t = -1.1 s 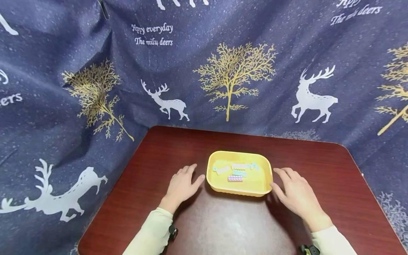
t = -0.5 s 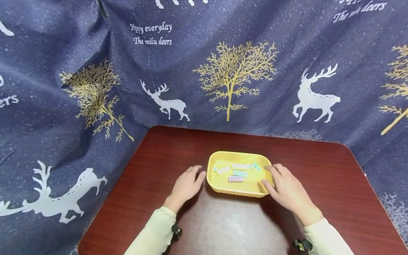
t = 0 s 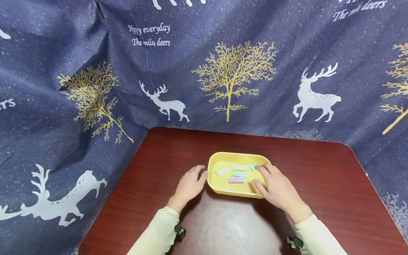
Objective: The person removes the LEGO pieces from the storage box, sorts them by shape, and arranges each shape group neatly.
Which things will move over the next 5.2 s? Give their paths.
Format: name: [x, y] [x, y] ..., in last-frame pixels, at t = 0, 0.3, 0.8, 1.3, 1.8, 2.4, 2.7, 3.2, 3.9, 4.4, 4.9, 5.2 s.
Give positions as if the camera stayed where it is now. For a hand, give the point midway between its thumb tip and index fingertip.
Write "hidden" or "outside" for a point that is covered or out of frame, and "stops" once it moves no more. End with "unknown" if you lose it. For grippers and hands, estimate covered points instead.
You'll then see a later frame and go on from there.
left hand: [205, 170] [206, 168] [208, 166] [210, 165] [211, 164] [211, 164] [211, 165] [210, 165] stops
right hand: [254, 175] [250, 173] [247, 171] [244, 171] [243, 171] [238, 170] [236, 170] [236, 172] stops

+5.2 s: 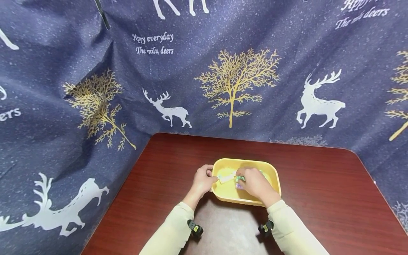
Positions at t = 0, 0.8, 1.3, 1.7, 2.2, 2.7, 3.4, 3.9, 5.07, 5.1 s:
mint green LEGO brick: [241, 178] [238, 181] [233, 186] [230, 193] [225, 199] [220, 208] [216, 217] [215, 218] [218, 220] [218, 220]
right hand: [237, 180] [233, 181] [227, 187] [224, 194] [218, 201] [214, 209] [212, 220] [210, 221] [216, 212] [216, 211]

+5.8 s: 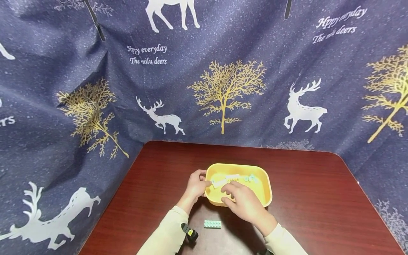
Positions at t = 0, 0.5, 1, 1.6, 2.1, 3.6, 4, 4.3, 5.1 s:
right hand: [221, 197] [227, 192] [231, 189] [229, 190] [230, 190] [232, 190] [233, 191] [234, 191] [233, 200]

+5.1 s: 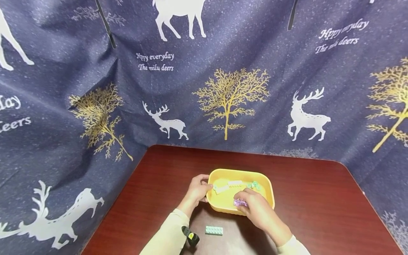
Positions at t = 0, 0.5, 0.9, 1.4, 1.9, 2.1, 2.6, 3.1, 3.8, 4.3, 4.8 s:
purple LEGO brick: [241, 203] [241, 207] [240, 214] [235, 221] [234, 226] [234, 229] [233, 231] [234, 233] stops
right hand: [236, 205] [236, 209] [234, 216] [230, 225] [229, 229] [229, 232] [229, 235] [229, 235] [232, 222] [233, 205] [233, 193]

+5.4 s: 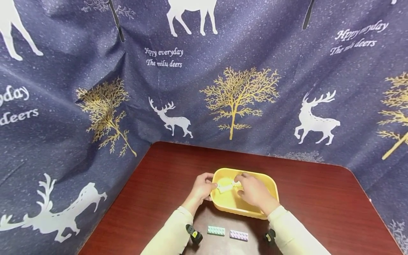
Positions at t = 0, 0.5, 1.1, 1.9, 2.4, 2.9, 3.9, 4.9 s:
pale yellow LEGO brick: [237, 184] [236, 184] [236, 184] [238, 188] [238, 187] [241, 187] [250, 199] [258, 214]
right hand: [237, 188] [236, 187] [238, 187] [240, 191] [238, 188] [238, 187] [245, 199] [254, 215]

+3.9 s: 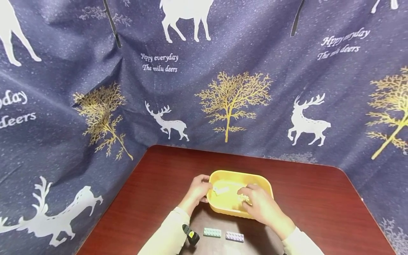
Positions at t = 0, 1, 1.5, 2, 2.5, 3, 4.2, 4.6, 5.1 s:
pale yellow LEGO brick: [244, 199] [252, 214] [258, 223] [261, 232] [260, 236] [260, 239] stops
right hand: [240, 199] [249, 215] [254, 224] [257, 233] [256, 240] [256, 243] [251, 229] [247, 215] [241, 205]

